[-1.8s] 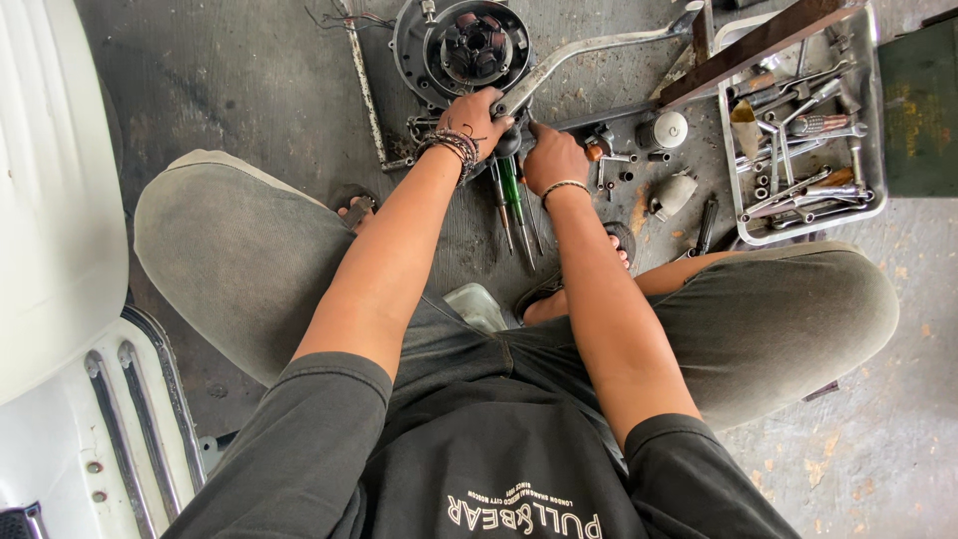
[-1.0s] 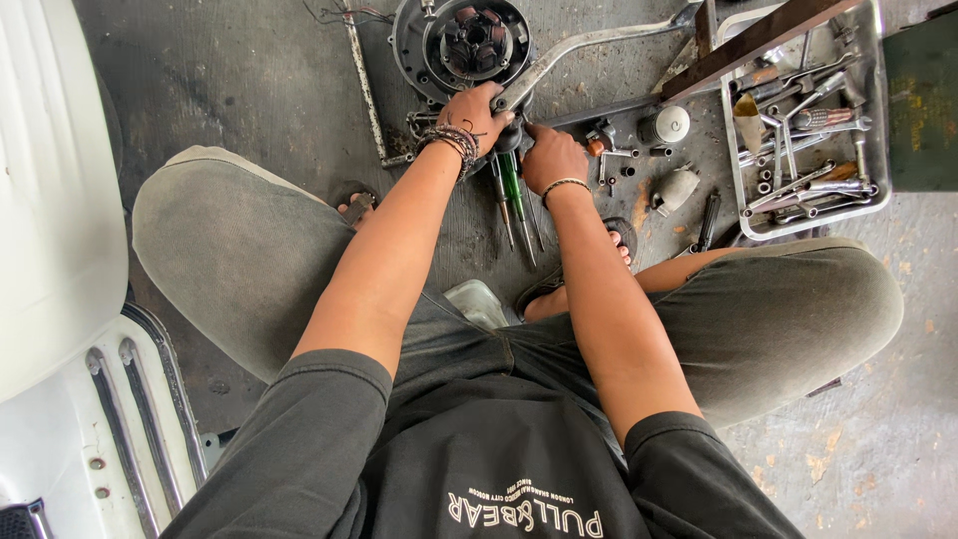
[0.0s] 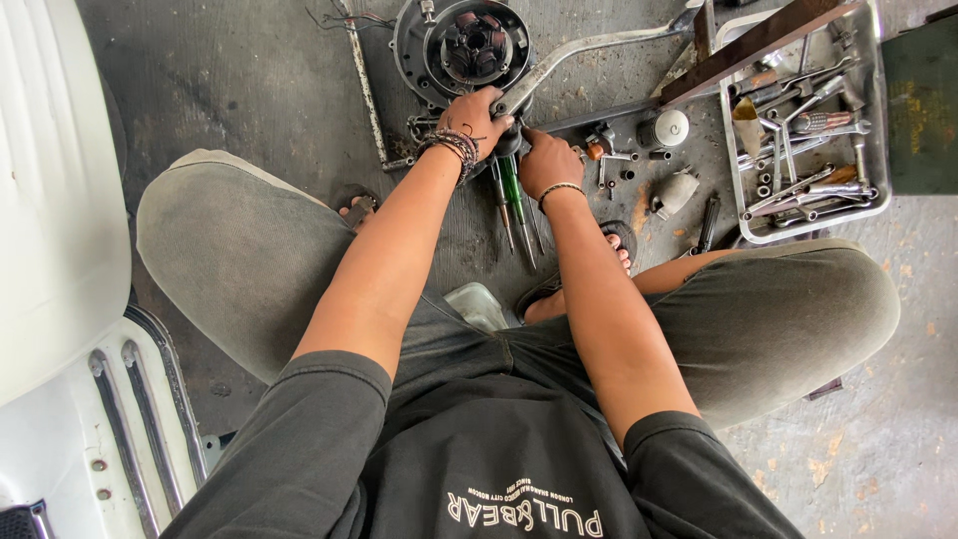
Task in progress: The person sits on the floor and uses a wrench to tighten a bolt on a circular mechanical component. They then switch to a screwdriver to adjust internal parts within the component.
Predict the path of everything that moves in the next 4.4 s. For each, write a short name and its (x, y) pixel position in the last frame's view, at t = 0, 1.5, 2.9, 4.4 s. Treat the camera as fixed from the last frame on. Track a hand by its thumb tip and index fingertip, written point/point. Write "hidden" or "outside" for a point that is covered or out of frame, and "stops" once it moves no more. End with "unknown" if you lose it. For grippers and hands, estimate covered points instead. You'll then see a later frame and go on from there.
right hand: (533, 158)/(520, 132) (547, 144)/(526, 132) (538, 151)/(519, 132) (534, 152)/(520, 135)

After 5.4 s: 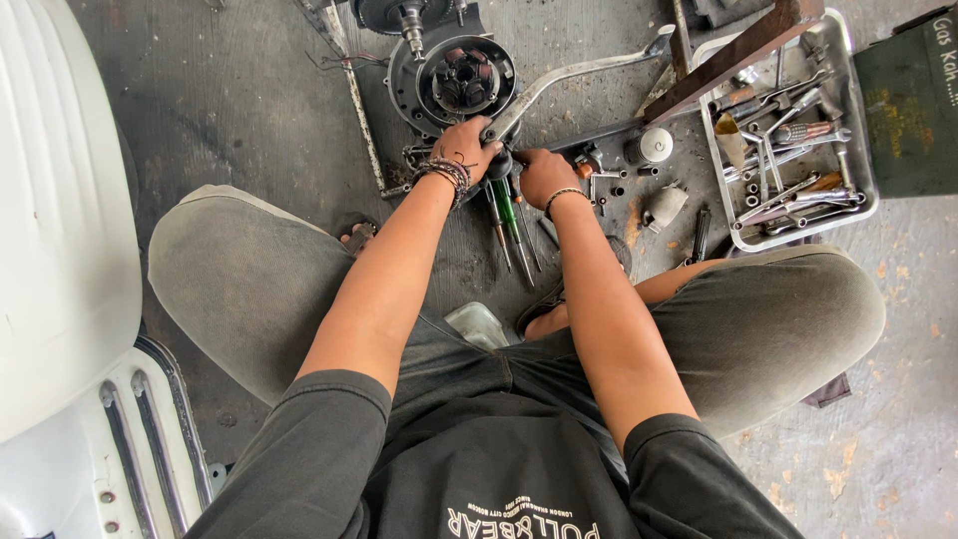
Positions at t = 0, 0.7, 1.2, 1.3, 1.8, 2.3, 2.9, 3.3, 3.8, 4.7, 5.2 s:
right hand: (526, 170)/(511, 162) (535, 166)/(522, 159) (555, 157)/(522, 153) (551, 155)/(535, 158) (546, 161)/(524, 156) (550, 166)/(522, 155) (549, 157)/(544, 150) (547, 162)/(524, 152) (554, 157)/(523, 152) (548, 155)/(541, 157) (544, 157)/(533, 157)

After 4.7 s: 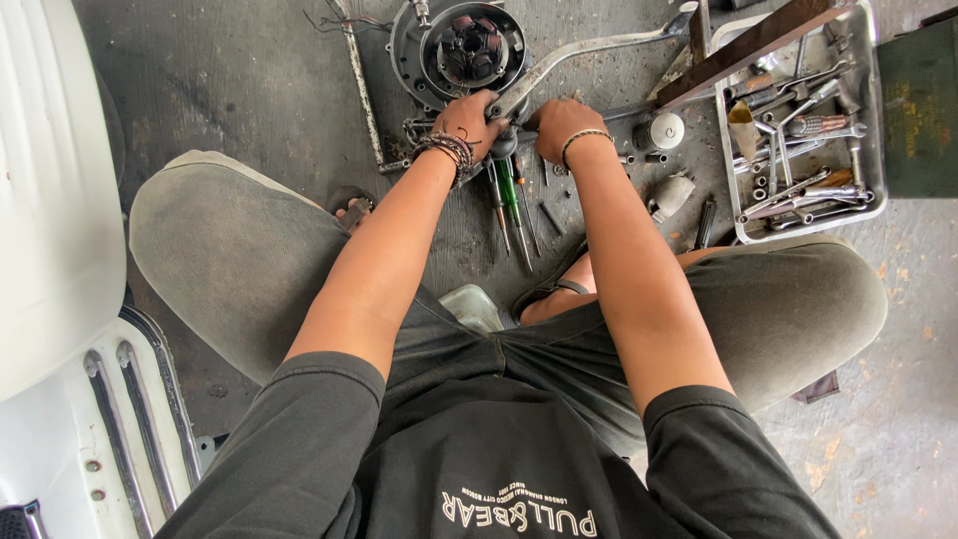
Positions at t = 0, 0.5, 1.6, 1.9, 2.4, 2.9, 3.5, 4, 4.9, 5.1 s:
right hand: (555, 135)/(547, 136) (550, 136)/(539, 136) (550, 141)/(531, 134) (545, 146)/(527, 142) (545, 144)/(533, 138) (546, 147)/(525, 132) (544, 143)/(521, 134) (536, 142)/(527, 143) (542, 136)/(531, 136) (543, 136)/(532, 135)

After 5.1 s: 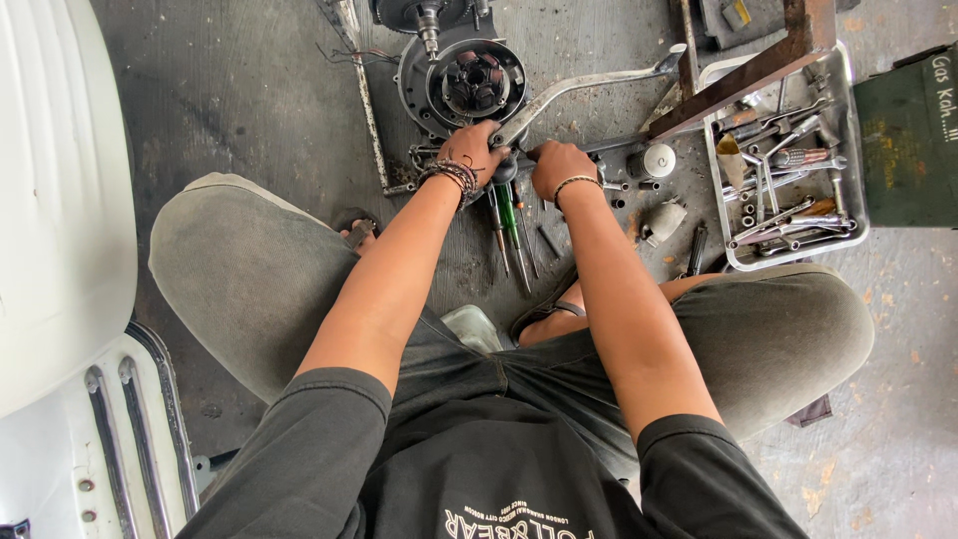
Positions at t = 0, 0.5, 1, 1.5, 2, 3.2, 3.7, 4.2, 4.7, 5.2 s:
blue-handled screwdriver: (530, 156) (528, 154) (534, 159) (547, 157) (541, 160) (541, 209) (550, 103) (488, 81) (501, 80) (467, 90)
left hand: (505, 148)/(499, 128) (505, 148)/(499, 129) (504, 146)/(497, 126) (505, 146)/(497, 124) (503, 144)/(497, 126) (499, 121)/(474, 144) (485, 138)/(464, 139) (488, 137)/(496, 138) (495, 149)/(485, 152) (499, 154)/(491, 154)
right hand: (543, 164)/(532, 162) (543, 165)/(529, 162) (546, 167)/(537, 161) (564, 167)/(557, 167) (555, 176)/(552, 164) (558, 225)/(560, 223) (560, 121)/(560, 111) (506, 104)/(505, 89) (513, 95)/(514, 83) (492, 101)/(485, 87)

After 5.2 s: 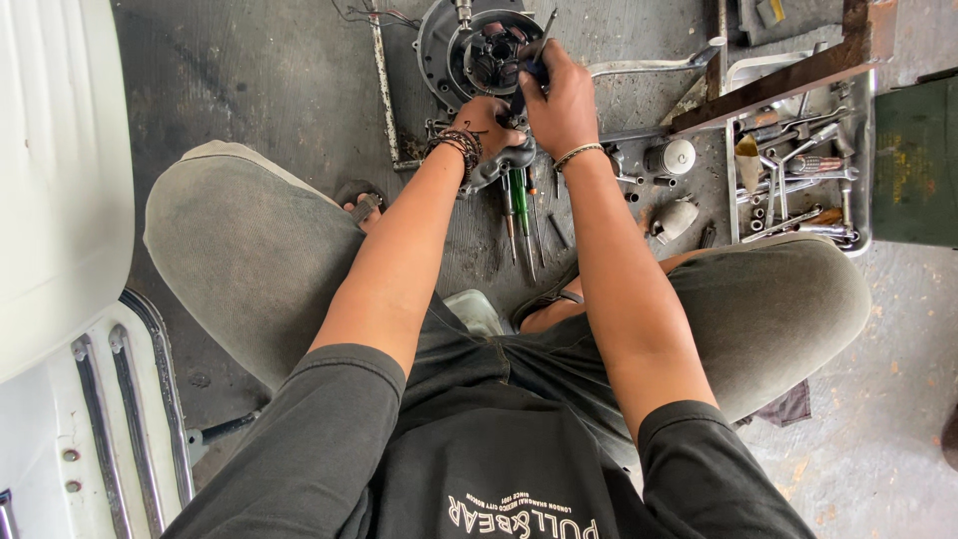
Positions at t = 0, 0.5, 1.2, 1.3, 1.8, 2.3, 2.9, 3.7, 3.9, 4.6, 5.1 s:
blue-handled screwdriver: (533, 66) (600, 66) (593, 221) stops
left hand: (523, 134)/(514, 134) (524, 137)/(499, 139) (521, 121)/(512, 120) (521, 123)/(510, 124) (515, 129)/(512, 119) (513, 121)/(511, 125) (512, 127)/(514, 121) (512, 118)/(512, 122) (511, 120)/(510, 122) (512, 128)/(508, 114) (511, 129)/(507, 113)
right hand: (528, 78)/(524, 61) (582, 72)/(587, 63) (583, 206)/(593, 198) (576, 197)/(581, 190) (557, 221)/(553, 217) (567, 195)/(574, 185) (614, 168)/(627, 168) (634, 166)/(640, 166) (628, 156)/(633, 162) (648, 161)/(651, 157) (635, 158)/(638, 155)

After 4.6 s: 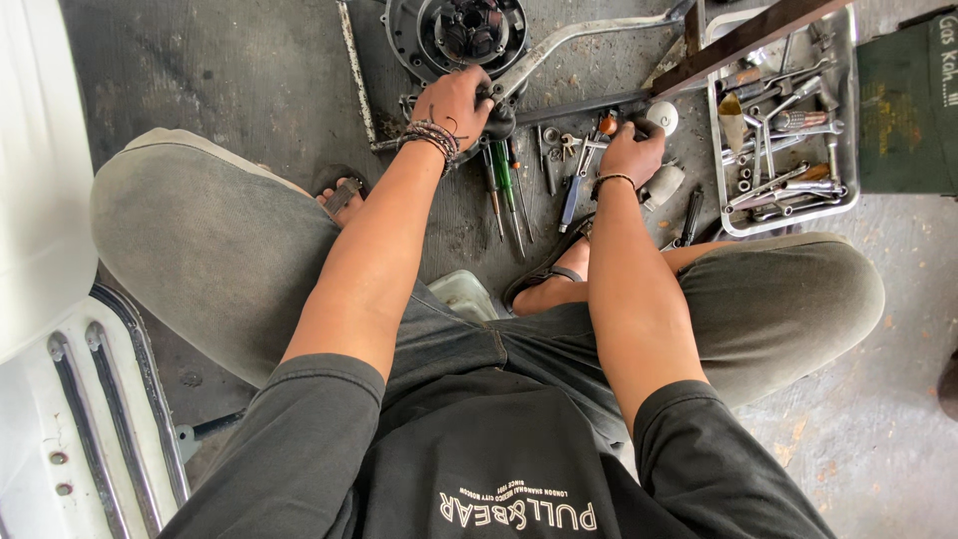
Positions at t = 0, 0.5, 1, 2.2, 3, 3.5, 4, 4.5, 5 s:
engine casing with round stator and kick lever: (467, 42) (470, 40) (468, 39) (468, 44) (471, 53) (472, 53) (470, 45) (471, 55) (465, 66)
right hand: (632, 127)/(635, 122) (619, 124)/(622, 121) (604, 123)/(610, 120) (611, 127)/(612, 125) (577, 178)/(583, 186) (516, 182)/(518, 178) (523, 192)/(520, 181) (526, 197)/(525, 191) (508, 212)/(522, 204)

